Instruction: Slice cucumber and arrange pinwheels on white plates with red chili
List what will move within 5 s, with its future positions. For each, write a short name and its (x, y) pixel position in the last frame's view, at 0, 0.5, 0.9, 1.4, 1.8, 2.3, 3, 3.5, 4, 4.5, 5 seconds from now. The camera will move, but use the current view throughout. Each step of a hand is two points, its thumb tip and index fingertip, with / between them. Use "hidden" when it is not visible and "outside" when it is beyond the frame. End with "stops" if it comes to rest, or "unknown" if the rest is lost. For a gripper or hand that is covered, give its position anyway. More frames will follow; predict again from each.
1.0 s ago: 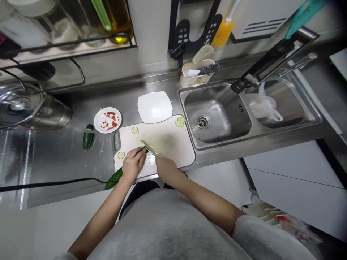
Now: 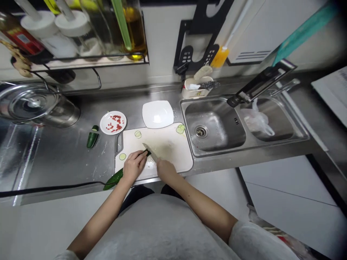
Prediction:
kitchen knife with black handle: (158, 153) (163, 151) (166, 154) (167, 152) (166, 149) (164, 147) (153, 153) stops
thin cucumber slice: hidden (155, 148) (154, 151) (142, 138) stops
left hand: (145, 157)/(148, 152) (142, 145)/(143, 141) (154, 149)/(154, 148) (141, 139)/(142, 137) (139, 135)/(140, 133) (142, 155)/(144, 152) (145, 156)/(147, 151) stops

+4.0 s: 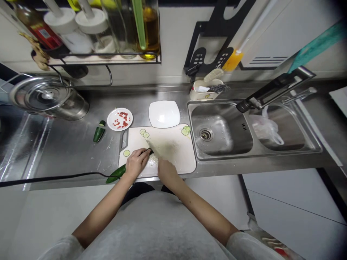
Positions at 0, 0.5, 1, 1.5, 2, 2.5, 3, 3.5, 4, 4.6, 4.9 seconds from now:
kitchen knife with black handle: (156, 153) (155, 152) (155, 152) (155, 152) (165, 150) (166, 156) (169, 157) (171, 155) (172, 146) (161, 150) (157, 153)
thin cucumber slice: hidden hidden hidden hidden (160, 146) (158, 153) (161, 155) (151, 136) (149, 135) stops
left hand: (148, 155)/(151, 150) (148, 155)/(150, 150) (148, 155)/(151, 150) (148, 155)/(150, 150) (146, 152)/(148, 148) (156, 150)/(156, 148) (161, 153)/(160, 152) (152, 136)/(152, 136) (144, 135)/(145, 135) (150, 156)/(151, 152) (149, 156)/(151, 151)

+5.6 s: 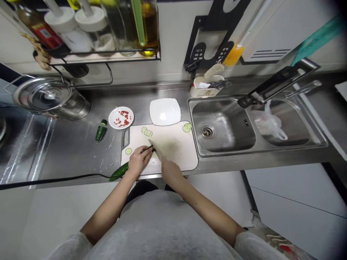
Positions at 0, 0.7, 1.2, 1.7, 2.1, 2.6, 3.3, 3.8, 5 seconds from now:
kitchen knife with black handle: (158, 152) (157, 151) (156, 150) (155, 148) (157, 151) (170, 151) (172, 152) (173, 151) (159, 152)
thin cucumber slice: hidden hidden hidden hidden hidden (162, 148) (154, 136) (152, 134) (151, 134)
left hand: (151, 152)/(152, 149) (151, 153)/(152, 149) (150, 153)/(152, 149) (150, 153)/(152, 149) (150, 152)/(152, 148) (159, 146)/(158, 142) (152, 136)/(154, 135) (149, 133)/(151, 133) (151, 153)/(152, 148)

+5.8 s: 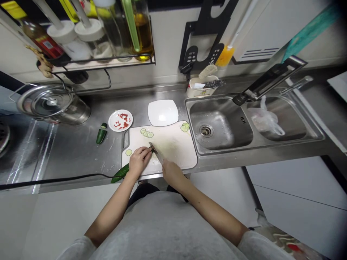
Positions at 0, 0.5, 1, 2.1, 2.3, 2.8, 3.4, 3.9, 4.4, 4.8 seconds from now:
kitchen knife with black handle: (158, 154) (157, 152) (157, 153) (155, 151) (157, 152) (165, 150) (172, 153) (174, 151) (172, 146) (175, 142)
thin cucumber slice: hidden hidden hidden hidden (155, 149) (157, 147) (154, 140) (153, 135) stops
left hand: (151, 153)/(152, 149) (150, 152)/(152, 149) (150, 152)/(152, 149) (151, 153)/(152, 149) (151, 153)/(152, 149) (147, 143)/(150, 141) (153, 140)/(153, 139) (150, 135)/(150, 134) (146, 146)/(148, 146) (149, 155)/(149, 151)
right hand: (164, 166)/(163, 165) (164, 166)/(162, 164) (164, 166)/(161, 164) (162, 164)/(160, 162) (165, 160)/(164, 160) (180, 150)/(172, 144) (186, 155)/(177, 148) (188, 155)/(180, 147) (182, 153)/(178, 147) (178, 151)/(176, 151)

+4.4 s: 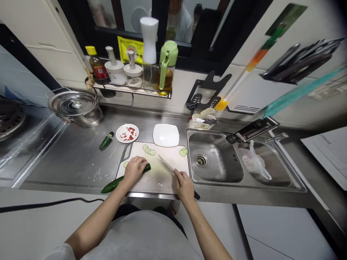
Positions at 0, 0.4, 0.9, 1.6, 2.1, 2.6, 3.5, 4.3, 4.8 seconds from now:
kitchen knife with black handle: (169, 166) (172, 163) (170, 164) (165, 168) (162, 170) (155, 172) (152, 170) (151, 169) (151, 168)
left hand: (146, 161)/(146, 162) (146, 170)/(147, 167) (144, 172)/(146, 165) stops
right hand: (177, 176)/(174, 169) (174, 173)/(171, 172) (172, 174)/(169, 176) (168, 179)/(166, 179) (166, 180)/(164, 179) (162, 184)/(159, 181) (159, 185)/(155, 185) (158, 184)/(154, 183) (157, 184)/(154, 181)

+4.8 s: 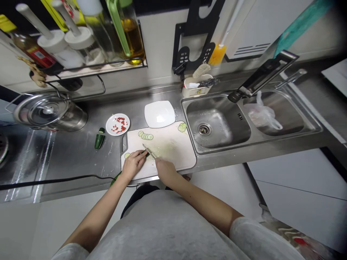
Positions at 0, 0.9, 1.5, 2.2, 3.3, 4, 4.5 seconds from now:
kitchen knife with black handle: (151, 153) (153, 153) (152, 152) (154, 152) (153, 151) (157, 155) (158, 161)
long cucumber: (127, 168) (128, 166) (128, 169) (130, 168) (105, 160) (102, 160) (101, 161)
thin cucumber slice: hidden hidden hidden hidden (148, 147) (148, 151) (148, 159)
left hand: (144, 157)/(148, 152) (144, 157)/(148, 151) (144, 157)/(149, 151) (138, 165)/(139, 155) (114, 153)/(108, 146) (113, 152)/(104, 147) (143, 155)/(144, 151)
right hand: (162, 167)/(158, 165) (162, 166)/(158, 164) (162, 165)/(158, 163) (163, 160)/(160, 159) (166, 156)/(161, 150) (170, 156)/(164, 149) (168, 159)/(162, 155)

